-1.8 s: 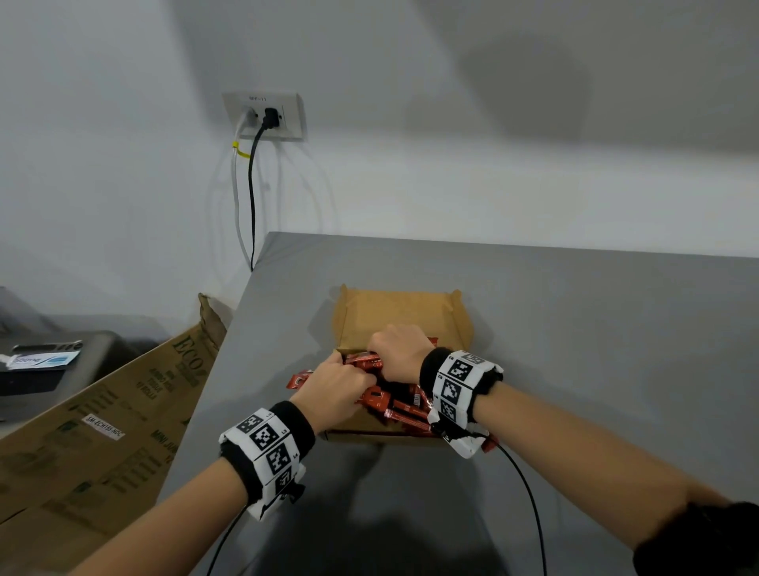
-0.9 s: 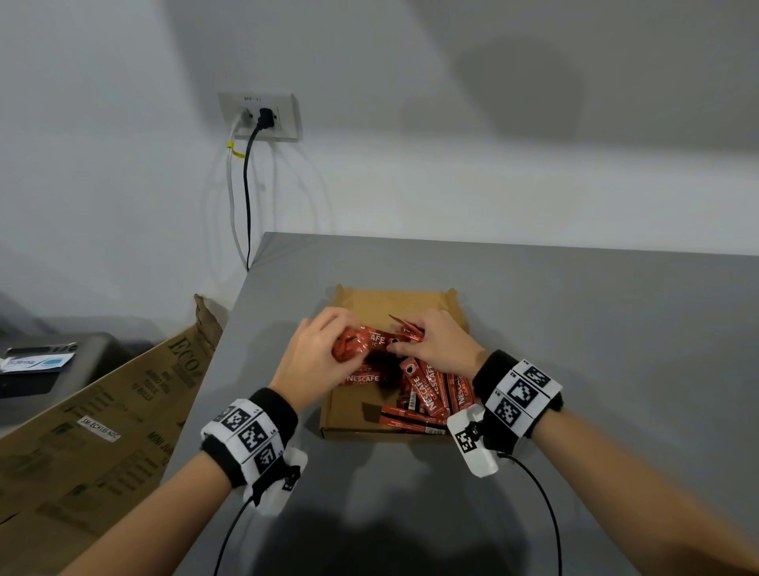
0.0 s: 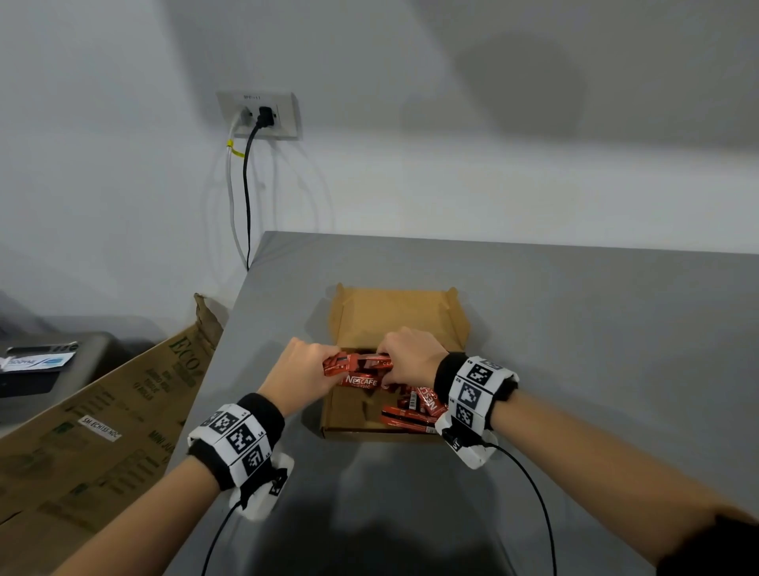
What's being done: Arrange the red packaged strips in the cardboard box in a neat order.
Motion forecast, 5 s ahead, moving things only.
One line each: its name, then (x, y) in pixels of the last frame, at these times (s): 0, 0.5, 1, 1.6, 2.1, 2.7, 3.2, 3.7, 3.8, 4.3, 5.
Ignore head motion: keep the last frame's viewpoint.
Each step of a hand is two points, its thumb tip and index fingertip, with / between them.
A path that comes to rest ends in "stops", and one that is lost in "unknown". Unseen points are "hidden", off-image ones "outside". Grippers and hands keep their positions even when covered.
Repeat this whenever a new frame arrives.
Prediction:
bunch of red Nescafe sticks: (332, 365) (321, 370) (321, 370) (350, 337) (330, 327) (335, 359) (320, 373) (320, 373) (320, 372) (320, 368) (317, 359)
red Nescafe stick: hidden hidden hidden (373, 330) (382, 341) (380, 367) (376, 374) (375, 373) (374, 372) (376, 364) (368, 374)
left hand: (351, 366)/(338, 374) (352, 364)/(345, 367) (352, 367)/(348, 367) (376, 341)/(377, 333) (357, 322)/(360, 325) (354, 368)/(349, 371) (357, 375)/(349, 373) (352, 372)/(347, 371) (350, 369)/(346, 371) (334, 387)/(342, 378) (342, 351)/(338, 348)
right hand: (379, 380)/(382, 367) (381, 368)/(384, 365) (382, 367)/(383, 360) (374, 358)/(369, 301) (399, 314)/(395, 304) (380, 385)/(384, 379) (380, 387)/(382, 370) (378, 376)/(380, 361) (379, 368)/(379, 356) (392, 362)/(388, 358) (376, 364)/(384, 351)

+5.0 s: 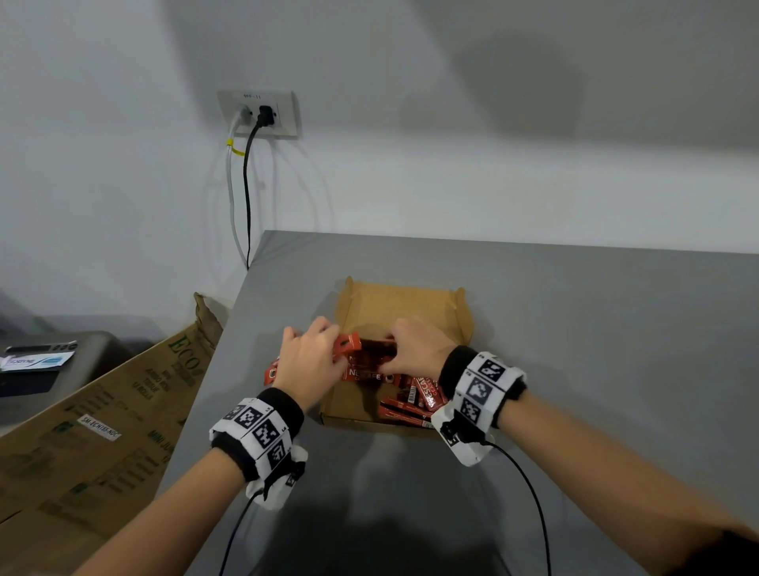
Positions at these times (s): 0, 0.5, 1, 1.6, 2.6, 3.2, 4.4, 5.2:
bunch of red Nescafe sticks: (318, 357) (337, 329) (325, 325) (338, 336) (324, 362) (322, 363) (340, 338) (353, 318)
red Nescafe stick: hidden (381, 333) (373, 343) (380, 339) (378, 367) (376, 369) (372, 362) hidden
left hand: (343, 350)/(339, 346) (363, 334)/(355, 338) (350, 328)/(359, 330) (361, 338)/(359, 343) (351, 362)/(351, 356) (351, 364)/(352, 353) (348, 337)/(343, 334) (364, 310)/(366, 298)
right hand: (377, 363)/(385, 350) (397, 336)/(387, 308) (385, 352)/(380, 342) (386, 328)/(394, 285) (380, 363)/(382, 356) (383, 385)/(385, 362) (374, 346)/(374, 333) (373, 345)/(371, 338)

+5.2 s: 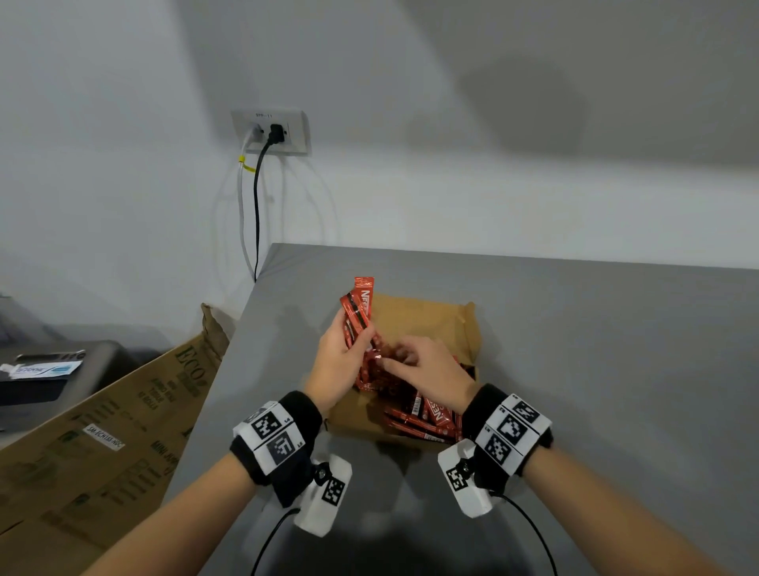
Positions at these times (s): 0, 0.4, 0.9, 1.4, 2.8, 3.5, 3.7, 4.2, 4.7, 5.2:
bunch of red Nescafe sticks: (359, 331) (340, 336) (354, 340) (346, 349) (353, 336) (334, 379) (333, 380) (319, 389) (326, 384) (335, 374)
left hand: (370, 324)/(372, 312) (343, 346)/(339, 353) (370, 343)/(363, 335) (365, 335)/(361, 327) (365, 362)/(356, 344) (333, 380)/(323, 388) (336, 388)/(328, 385) (343, 389)/(333, 386) (351, 381)/(340, 371) (350, 381)/(344, 373)
right hand: (378, 358)/(376, 351) (462, 351)/(466, 340) (423, 326)/(419, 313) (407, 341)/(415, 342) (382, 368)/(385, 363) (374, 397)/(367, 397) (372, 400)/(363, 394) (374, 398)/(375, 394) (380, 397)/(380, 378) (377, 404)/(383, 382)

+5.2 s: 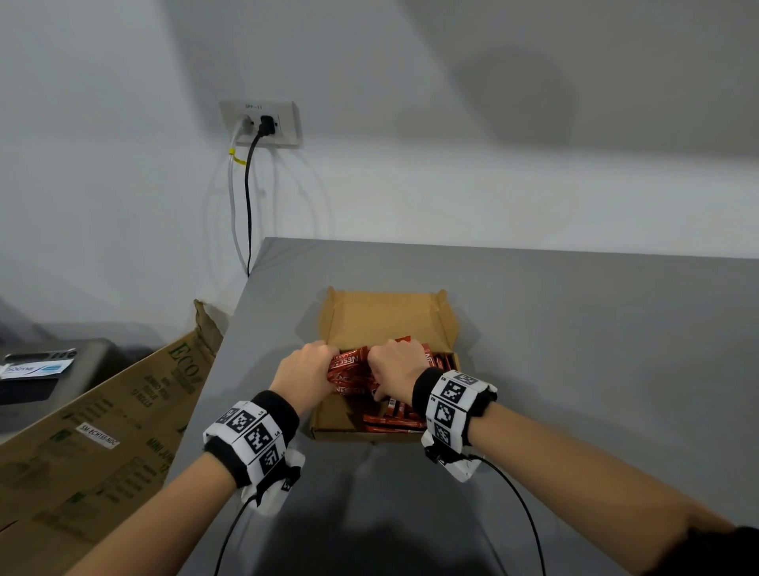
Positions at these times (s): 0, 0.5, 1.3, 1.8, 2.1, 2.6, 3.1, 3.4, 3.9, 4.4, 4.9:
bunch of red Nescafe sticks: (330, 367) (329, 368) (328, 366) (325, 374) (323, 374) (323, 373) (328, 368) (331, 360) (341, 356) (322, 326) (320, 332)
red Nescafe stick: hidden hidden hidden hidden hidden hidden hidden hidden (358, 342) (372, 334) (376, 318)
left hand: (345, 374)/(339, 366) (346, 373)/(338, 368) (351, 381)/(342, 364) (341, 375)/(338, 372) (344, 374)/(341, 368) (342, 373)/(340, 369) (339, 373)/(338, 366) (339, 368)/(337, 364) (364, 359)/(362, 361) (352, 310)/(348, 326) (354, 337)/(359, 320)
right hand: (373, 396)/(379, 375) (370, 402)/(380, 374) (363, 397)/(377, 376) (373, 388)/(375, 374) (381, 372)/(376, 374) (374, 384)/(378, 372) (363, 393)/(379, 372) (364, 392)/(382, 376) (360, 341)/(358, 338) (386, 338)/(390, 342) (405, 312)/(386, 303)

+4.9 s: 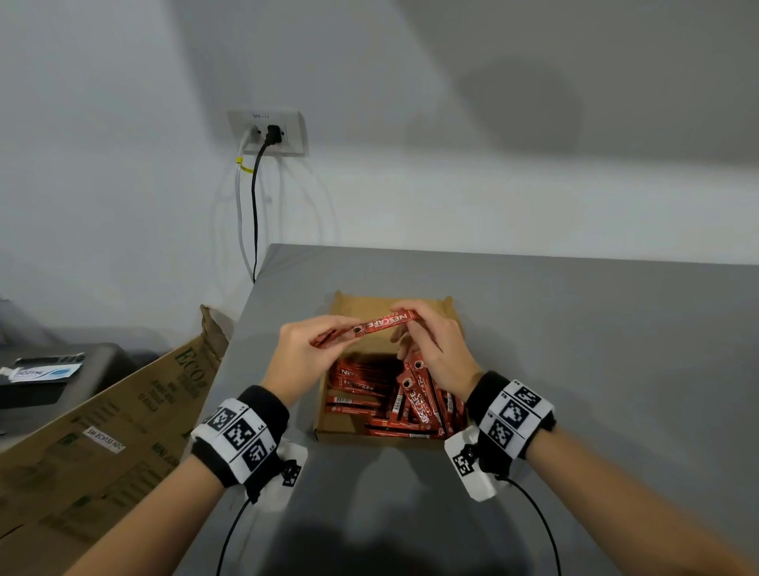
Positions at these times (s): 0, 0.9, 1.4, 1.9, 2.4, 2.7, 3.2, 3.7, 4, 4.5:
bunch of red Nescafe sticks: (324, 338) (331, 366) (315, 386) (319, 391) (329, 393) (329, 382) (321, 380) (326, 379) (327, 377) (323, 383)
red Nescafe stick: (379, 324) (386, 343) (383, 374) (382, 363) (394, 350) (387, 378) (358, 378) (348, 377) (360, 379) (359, 377)
left hand: (358, 343)/(363, 326) (345, 376)/(336, 371) (341, 427)/(341, 383) (345, 407)/(343, 396) (325, 437)/(332, 424) (336, 415)/(339, 406) (343, 382)/(343, 376) (346, 390)/(344, 374) (346, 385)/(351, 363) (346, 383)/(351, 361)
right hand: (409, 319)/(390, 310) (382, 337)/(383, 334) (378, 378)/(379, 371) (377, 368)/(383, 367) (392, 354)/(396, 350) (383, 381)/(385, 378) (370, 389)/(368, 391) (363, 386)/(362, 376) (378, 381)/(371, 380) (377, 385)/(372, 378)

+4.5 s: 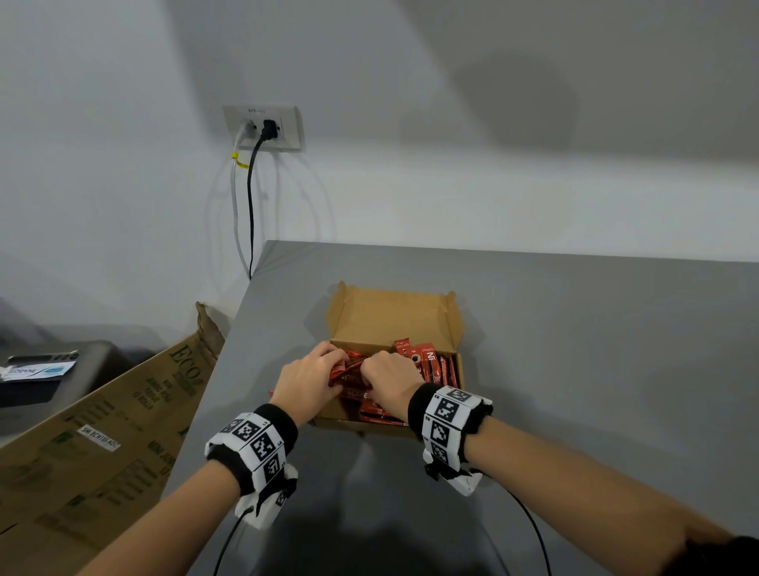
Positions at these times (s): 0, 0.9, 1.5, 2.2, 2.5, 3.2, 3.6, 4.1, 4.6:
bunch of red Nescafe sticks: (320, 380) (317, 386) (315, 389) (313, 390) (313, 390) (313, 387) (313, 385) (335, 366) (337, 367)
left hand: (343, 380)/(348, 358) (345, 385)/(345, 364) (343, 384)/(343, 368) (341, 382)/(338, 361) (337, 380)/(334, 378) (343, 374)/(340, 371) (340, 374)/(338, 366) (374, 371)/(366, 360) (382, 357)/(381, 372)
right hand: (374, 382)/(369, 375) (374, 384)/(374, 375) (387, 373)/(386, 356) (381, 372)/(382, 350) (382, 374)/(384, 352) (377, 382)/(382, 354) (372, 384)/(381, 349) (376, 333)/(379, 355) (383, 324)/(385, 342)

